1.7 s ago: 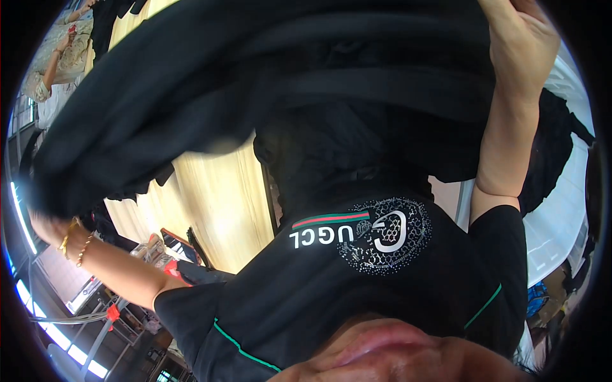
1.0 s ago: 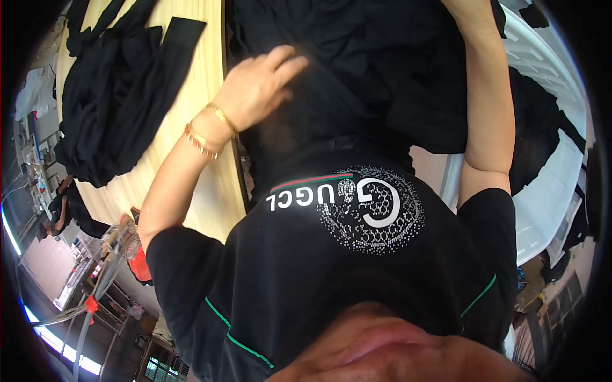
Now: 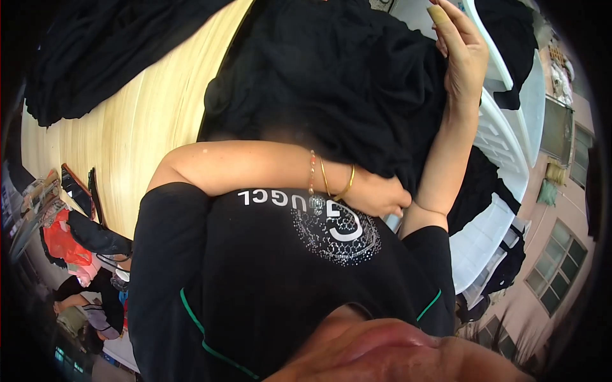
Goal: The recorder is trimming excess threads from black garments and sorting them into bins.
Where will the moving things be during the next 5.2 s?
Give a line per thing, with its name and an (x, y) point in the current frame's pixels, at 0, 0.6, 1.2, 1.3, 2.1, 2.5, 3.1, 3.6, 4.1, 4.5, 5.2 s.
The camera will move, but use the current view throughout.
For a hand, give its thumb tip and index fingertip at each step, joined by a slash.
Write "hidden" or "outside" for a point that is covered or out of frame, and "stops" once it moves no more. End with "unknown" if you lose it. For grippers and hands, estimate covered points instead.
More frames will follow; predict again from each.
black garment: (359, 105) (319, 112) (288, 78) (276, 67) (327, 73) (342, 74) (346, 53) (346, 41) (338, 73) (328, 73) (322, 80)
thread snips: hidden hidden hidden hidden hidden hidden hidden (435, 41) (376, 31) (368, 34) (368, 37)
left hand: (399, 217)/(392, 207) (266, 111)/(257, 115) (210, 24)/(222, 13) outside (311, 81)/(316, 74) (345, 74)/(338, 96) (299, 28)/(303, 33) outside (314, 10)/(326, 10) (302, 25)/(319, 25) (309, 25)/(322, 32)
right hand: (434, 10)/outside (421, 8)/outside (433, 10)/outside (437, 13)/(437, 2) (418, 6)/outside (380, 17)/(383, 4) (397, 18)/(397, 16) (410, 42)/(422, 17) (365, 46)/(361, 14) stops

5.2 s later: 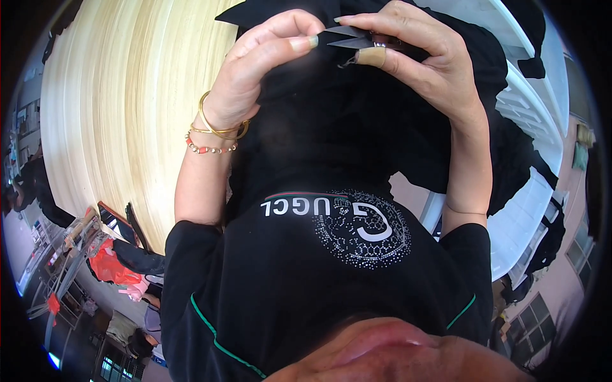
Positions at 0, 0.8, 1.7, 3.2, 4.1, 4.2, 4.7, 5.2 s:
black garment: (335, 86) (335, 93) (360, 55) (347, 77) (374, 65) (376, 63) (358, 71) (349, 89)
thread snips: (368, 39) (368, 48) outside (368, 28) (455, 17) (445, 18) (390, 27) (373, 43)
left hand: (299, 38)/(317, 41) (296, 43)/(314, 44) (305, 33)/(317, 18) (308, 33)/(320, 15) (332, 57)/(337, 37) (330, 56)/(340, 36) (320, 38)/(339, 23) (323, 49)/(330, 43)
right hand: (366, 54)/(351, 15) (364, 68)/(345, 31) outside/(414, 7) (364, 40)/outside outside outside (381, 40)/outside (377, 55)/(364, 21)

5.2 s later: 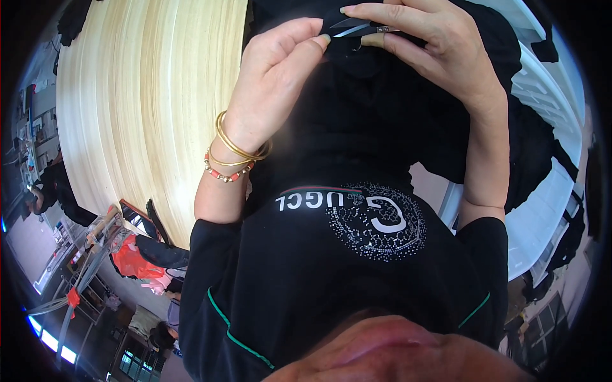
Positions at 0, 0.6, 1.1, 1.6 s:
black garment: (354, 76) (333, 51) (186, 39) (71, 60)
thread snips: (371, 28) outside hidden hidden
left hand: (323, 39)/(331, 32) (337, 56)/(340, 43) unknown
right hand: (377, 39)/(358, 6) (385, 11)/outside unknown

